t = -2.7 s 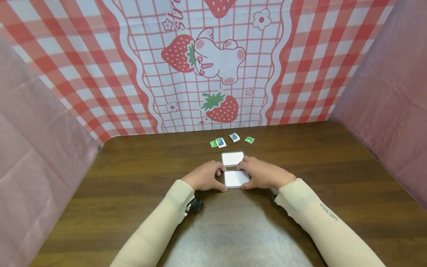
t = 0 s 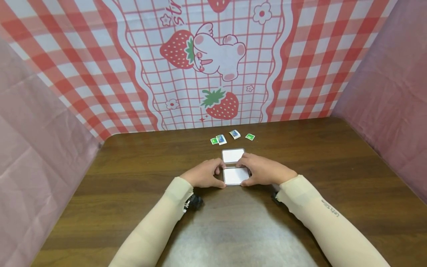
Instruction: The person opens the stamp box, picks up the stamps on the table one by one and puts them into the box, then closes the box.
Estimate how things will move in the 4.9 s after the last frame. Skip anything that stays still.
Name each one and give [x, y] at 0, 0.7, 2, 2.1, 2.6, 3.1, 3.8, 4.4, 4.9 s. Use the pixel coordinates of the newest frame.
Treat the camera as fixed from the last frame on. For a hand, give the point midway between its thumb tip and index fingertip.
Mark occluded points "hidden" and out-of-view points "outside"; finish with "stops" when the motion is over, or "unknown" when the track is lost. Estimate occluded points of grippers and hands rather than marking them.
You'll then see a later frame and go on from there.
clear plastic box lid: [237, 175] [236, 176] [236, 174] [236, 174] [236, 175] [236, 174] [255, 170] [273, 168] [288, 171]
right hand: [243, 176] [242, 176] [242, 175] [242, 175] [243, 175] [245, 175] [262, 172] [279, 169] [292, 174]

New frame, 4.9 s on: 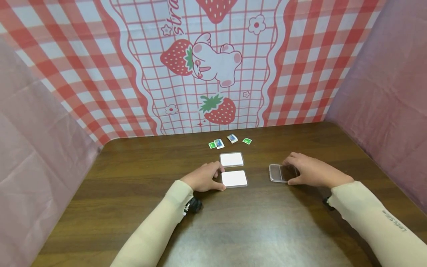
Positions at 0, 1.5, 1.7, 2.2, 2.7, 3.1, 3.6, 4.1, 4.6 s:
right hand: [288, 175] [290, 178] [290, 178] [287, 177] [265, 165] [253, 164] stops

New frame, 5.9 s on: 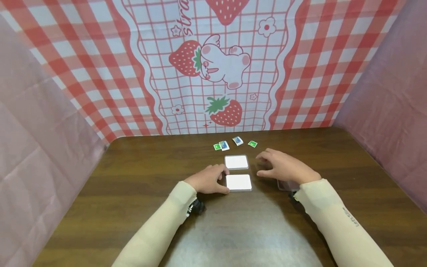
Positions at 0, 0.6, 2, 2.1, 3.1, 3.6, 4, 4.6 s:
left hand: [233, 183] [225, 163] [231, 162] stops
right hand: [261, 167] [261, 167] [258, 166] [257, 165] [239, 162] stops

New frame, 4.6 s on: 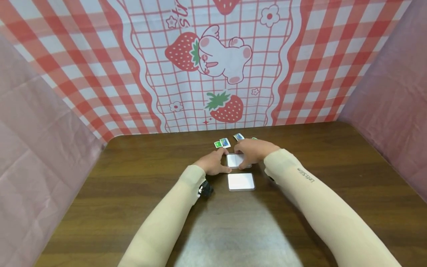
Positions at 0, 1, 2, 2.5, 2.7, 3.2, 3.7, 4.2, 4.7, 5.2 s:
clear plastic box lid: [238, 160] [238, 160] [239, 160] [239, 161] [239, 161] [239, 160] [239, 158] [244, 158] [243, 157] [250, 154]
right hand: [242, 162] [242, 162] [242, 162] [242, 162] [242, 162] [242, 161] [242, 161] [247, 160] [245, 159] [251, 157]

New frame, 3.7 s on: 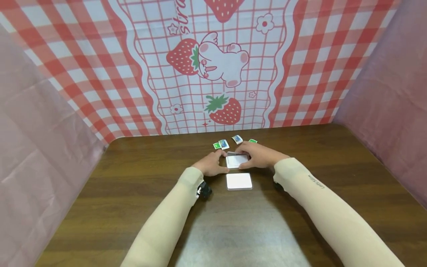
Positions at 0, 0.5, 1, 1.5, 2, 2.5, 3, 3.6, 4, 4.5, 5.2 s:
clear plastic box lid: [238, 159] [242, 158] [241, 157] [248, 155] [255, 155] [271, 155] [285, 156] [290, 158] [290, 159] [290, 160] [287, 162]
right hand: [240, 161] [244, 160] [243, 160] [249, 158] [257, 157] [273, 157] [287, 158] [291, 159] [292, 160] [291, 160] [278, 150]

